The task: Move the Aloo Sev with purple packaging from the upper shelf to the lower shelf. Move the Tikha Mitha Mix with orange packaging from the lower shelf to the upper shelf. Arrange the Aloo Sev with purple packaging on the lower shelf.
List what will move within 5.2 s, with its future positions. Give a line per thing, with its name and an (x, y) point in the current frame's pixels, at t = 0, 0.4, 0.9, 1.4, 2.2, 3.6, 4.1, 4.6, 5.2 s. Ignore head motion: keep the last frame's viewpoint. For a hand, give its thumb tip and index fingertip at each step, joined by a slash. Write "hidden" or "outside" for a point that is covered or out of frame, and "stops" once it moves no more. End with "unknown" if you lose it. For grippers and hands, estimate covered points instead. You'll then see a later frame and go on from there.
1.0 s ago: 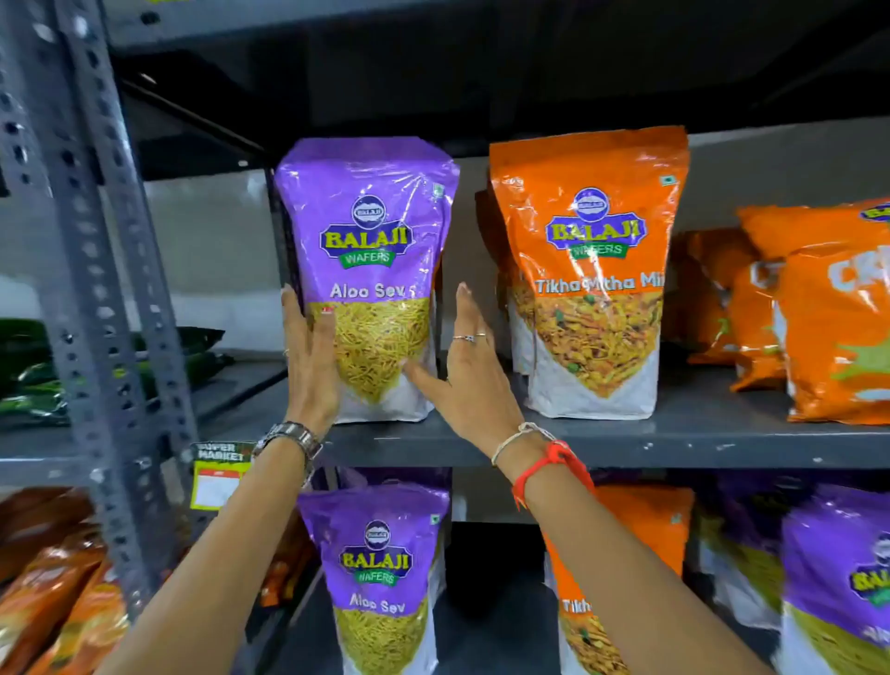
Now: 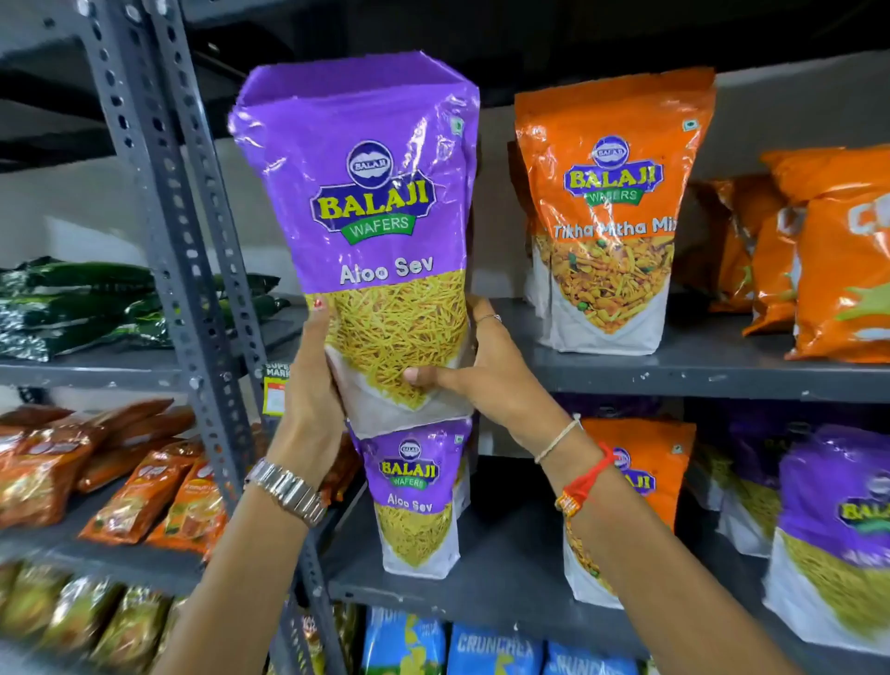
purple Aloo Sev packet: (375, 250) (408, 436) (493, 512) (491, 495) (494, 507) stops
orange Tikha Mitha Mix packet: (633, 501) (633, 501) (633, 501) (633, 501) (616, 495) (404, 224) (384, 230) (384, 320) (384, 320)
left hand: (334, 304)/(379, 300) (437, 564)/(398, 496) (511, 606)/(463, 560) (514, 576)/(460, 536) (608, 569)/(577, 527) (368, 296)/(373, 282) (362, 280)/(366, 270) (353, 290)/(323, 272) (447, 537)/(435, 519)
right hand: (402, 377)/(440, 304) (474, 569)/(478, 483) (517, 607)/(530, 536) (525, 579)/(541, 533) (617, 584)/(654, 546) (416, 325)/(469, 283) (395, 296)/(429, 283) (399, 305)/(461, 262) (505, 509)/(528, 500)

